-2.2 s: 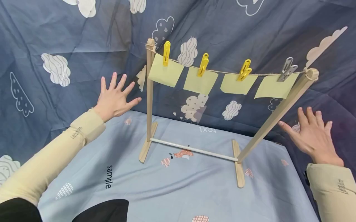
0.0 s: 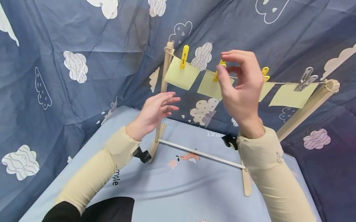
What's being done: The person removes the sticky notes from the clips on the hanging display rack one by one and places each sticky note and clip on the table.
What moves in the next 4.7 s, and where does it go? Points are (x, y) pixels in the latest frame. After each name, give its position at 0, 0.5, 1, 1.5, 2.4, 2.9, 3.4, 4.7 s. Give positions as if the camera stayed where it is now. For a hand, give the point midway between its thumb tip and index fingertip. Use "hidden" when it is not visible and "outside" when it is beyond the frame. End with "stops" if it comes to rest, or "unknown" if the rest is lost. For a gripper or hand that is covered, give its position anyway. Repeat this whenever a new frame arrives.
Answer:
yellow sticky note: (182, 75) (182, 75) (178, 74) (179, 75) (180, 75) (180, 75) (181, 75) (179, 91)
yellow plastic clip: (184, 57) (184, 57) (184, 56) (184, 56) (182, 56) (183, 55) (186, 52) (208, 64)
left hand: (179, 93) (182, 82) (183, 82) (182, 83) (184, 84) (184, 84) (184, 85) (179, 97)
right hand: (227, 61) (195, 54) (189, 47) (190, 44) (188, 46) (190, 46) (195, 43) (221, 56)

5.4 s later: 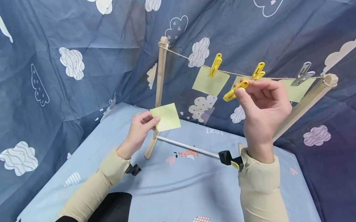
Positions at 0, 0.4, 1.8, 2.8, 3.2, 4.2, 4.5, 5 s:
yellow sticky note: (166, 117) (157, 126) (167, 158) (163, 168) (163, 170) stops
yellow plastic clip: (235, 91) (245, 109) hidden (229, 188) (227, 189) (227, 188) (226, 192) (227, 192)
left hand: (165, 117) (159, 127) (165, 158) (165, 164) stops
right hand: (250, 86) (261, 106) unknown

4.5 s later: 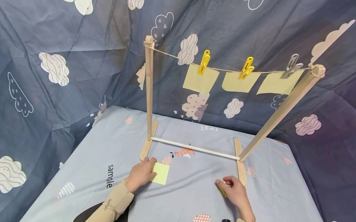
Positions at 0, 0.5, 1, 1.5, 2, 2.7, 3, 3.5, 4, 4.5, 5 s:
left hand: (161, 168) (161, 168) (167, 159) (169, 146) (165, 127) (180, 96) (187, 88) (197, 84) (201, 87) stops
right hand: (226, 180) (231, 178) (238, 172) (241, 157) (240, 125) (226, 74) (219, 61) (213, 55) stops

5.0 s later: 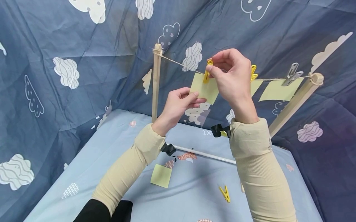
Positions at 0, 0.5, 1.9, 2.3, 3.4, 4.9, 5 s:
yellow sticky note: (204, 89) (205, 90) (206, 93) (205, 95) (185, 131) (147, 185) (147, 189)
yellow plastic clip: (208, 71) (208, 71) (215, 62) (218, 64) (251, 100) (252, 171) (249, 176)
left hand: (205, 93) (206, 94) (204, 98) (203, 100) (182, 134) (146, 185) (148, 188)
right hand: (215, 62) (219, 63) (229, 55) (235, 59) (265, 100) (256, 169) (253, 174)

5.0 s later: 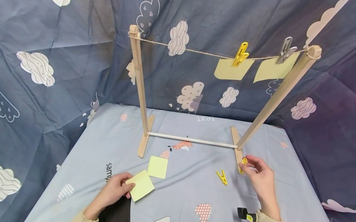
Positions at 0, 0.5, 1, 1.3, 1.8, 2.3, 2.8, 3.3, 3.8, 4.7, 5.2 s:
yellow sticky note: (140, 186) (147, 192) stops
yellow sticky note: (233, 70) (233, 70) (233, 70) (233, 70) (233, 70) (233, 70) (233, 70) (233, 70) (233, 70) (233, 70) (229, 76)
yellow plastic clip: (243, 165) (240, 183) (237, 184) (235, 184) (236, 187) stops
left hand: (142, 184) (149, 189) (152, 188) (151, 187) (152, 185) (153, 164) (154, 125) (174, 96) (197, 86) (220, 83) (225, 84)
right hand: (249, 160) (242, 176) (240, 178) (239, 179) (242, 176) (262, 163) (275, 123) (268, 71) (254, 51) (251, 46) (250, 48)

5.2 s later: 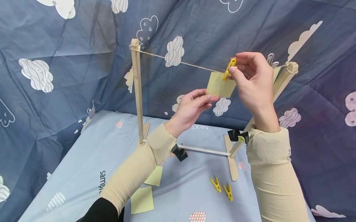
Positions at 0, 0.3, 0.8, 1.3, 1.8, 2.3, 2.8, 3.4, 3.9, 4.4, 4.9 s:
yellow sticky note: (221, 86) (220, 86) (221, 88) (220, 88) (220, 88) (219, 88) (218, 90) (215, 92) (207, 99) (198, 115) (191, 125)
yellow plastic clip: (229, 70) (228, 70) (228, 71) (228, 70) (230, 66) (230, 62) (231, 61) (235, 61) (241, 69) (252, 87) (258, 110)
left hand: (217, 93) (216, 91) (215, 91) (215, 93) (214, 93) (212, 94) (211, 95) (208, 97) (198, 104) (187, 117) (182, 128)
right hand: (238, 62) (237, 64) (236, 64) (237, 62) (240, 58) (241, 53) (242, 53) (247, 55) (257, 63) (270, 84) (275, 107)

